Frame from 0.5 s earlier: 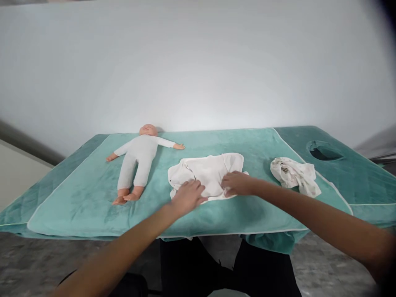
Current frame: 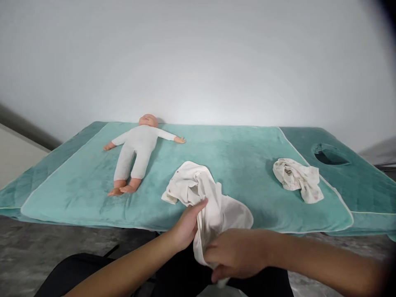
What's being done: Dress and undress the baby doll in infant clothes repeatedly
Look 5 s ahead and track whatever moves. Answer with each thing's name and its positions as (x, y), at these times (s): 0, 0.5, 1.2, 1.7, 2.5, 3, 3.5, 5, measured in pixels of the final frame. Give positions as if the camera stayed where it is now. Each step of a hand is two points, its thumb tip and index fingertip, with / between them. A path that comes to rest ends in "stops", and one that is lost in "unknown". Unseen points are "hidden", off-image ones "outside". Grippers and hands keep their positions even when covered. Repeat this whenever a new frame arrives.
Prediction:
white patterned baby shirt: (207, 206) (205, 266) (215, 179) (217, 166) (212, 159) (215, 159) (216, 164) (209, 154)
left hand: (213, 200)/(217, 202) (210, 259)/(185, 250) (173, 156)/(177, 153) (193, 145)/(189, 145) (182, 168)/(189, 163) (197, 175)/(197, 174) (177, 154)/(177, 150) (209, 173)/(210, 167)
right hand: (213, 274)/(220, 268) (216, 242)/(216, 229) (258, 162)/(261, 161) (235, 144)/(240, 146) (237, 174)/(236, 164) (251, 171)/(249, 170) (259, 158)/(260, 157) unknown

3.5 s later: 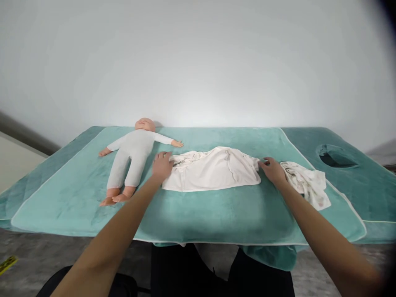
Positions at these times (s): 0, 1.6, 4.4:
baby doll with white cloth body: (134, 149) (134, 149) (219, 177)
white patterned baby shirt: (213, 170) (206, 159) (199, 161)
left hand: (173, 160)/(173, 155) (207, 180)/(207, 173) (197, 163)/(196, 162)

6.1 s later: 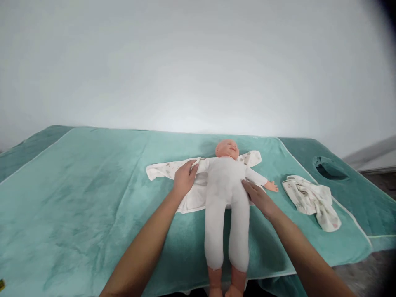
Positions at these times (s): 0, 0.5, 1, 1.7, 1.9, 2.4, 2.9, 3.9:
baby doll with white cloth body: (226, 190) (214, 186) (226, 190) (222, 186) (226, 185) (213, 178) (207, 174) hidden
white patterned baby shirt: (197, 186) (193, 181) (208, 176) (203, 177) (203, 174) (230, 185) (228, 186) (248, 172)
left hand: (197, 166)/(198, 163) (196, 153)/(198, 157) (219, 189)/(217, 173) (224, 190)/(224, 185) (222, 186)/(222, 180) (235, 163)/(239, 158) (227, 160)/(230, 155) unknown
right hand: (243, 181)/(243, 193) (220, 176)/(218, 169) (229, 177)/(222, 167) (226, 184)/(223, 164) (227, 183)/(223, 164) (226, 184)/(221, 173) (241, 162)/(242, 167) (247, 171)/(240, 160)

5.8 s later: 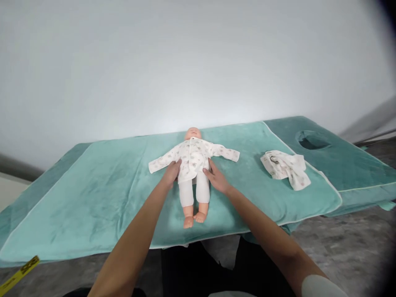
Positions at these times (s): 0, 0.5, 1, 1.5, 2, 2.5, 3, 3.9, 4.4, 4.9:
white patterned baby pants: (286, 167) (284, 165) (227, 200) (198, 172) (200, 192) (202, 196) (205, 188) (197, 181) (188, 222) (180, 253)
left hand: (183, 159)/(182, 163) (177, 174)/(176, 172) (219, 205)/(221, 185) (177, 165)/(182, 154) (192, 172)/(195, 162) (190, 173)/(184, 170) (201, 188)/(200, 177) (191, 163)/(196, 156) (187, 181)/(195, 174) unknown
right hand: (203, 168)/(204, 158) (279, 179)/(273, 168) (238, 180)/(235, 181) (204, 151)/(203, 140) (202, 175)/(200, 167) (215, 168)/(221, 170) (209, 155)/(209, 163) (205, 149)/(198, 152) (207, 202)/(189, 199) (206, 228)/(192, 219)

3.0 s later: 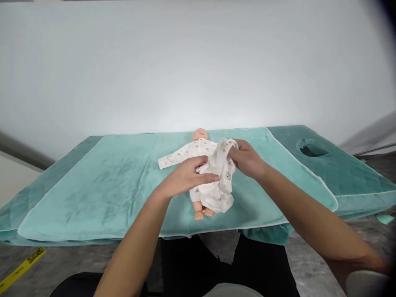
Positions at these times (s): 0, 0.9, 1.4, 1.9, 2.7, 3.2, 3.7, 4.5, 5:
white patterned baby pants: (218, 176) (214, 169) (206, 199) (196, 228) (212, 213) (209, 200) (211, 189) (210, 196) (205, 199)
left hand: (216, 174)/(214, 167) (209, 152)/(211, 149) (207, 166)/(210, 163) unknown
right hand: (224, 147)/(222, 155) (221, 142)/(213, 146) (220, 186)/(201, 186) (215, 212)/(201, 205) (226, 192)/(219, 186) (221, 176)/(221, 172) (222, 168)/(222, 165) (204, 176)/(207, 175) (203, 169)/(203, 170)

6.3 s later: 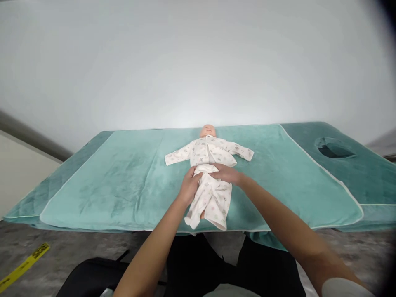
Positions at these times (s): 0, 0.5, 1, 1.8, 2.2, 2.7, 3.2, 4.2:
white patterned baby pants: (210, 197) (212, 199) (214, 212) (209, 206) (208, 202) (208, 200) (208, 200) (205, 196)
left hand: (204, 172)/(204, 169) (210, 185)/(212, 179) (204, 203)/(206, 198) (194, 182)/(193, 190) (196, 169)/(194, 170) (188, 160)/(185, 164) (186, 173)/(188, 172) (192, 163)/(195, 159)
right hand: (207, 176)/(206, 173) (209, 176)/(210, 173) (207, 192)/(210, 188) (208, 185)/(209, 184) (209, 184)/(210, 175) (215, 162)/(217, 157) (242, 152)/(242, 153) unknown

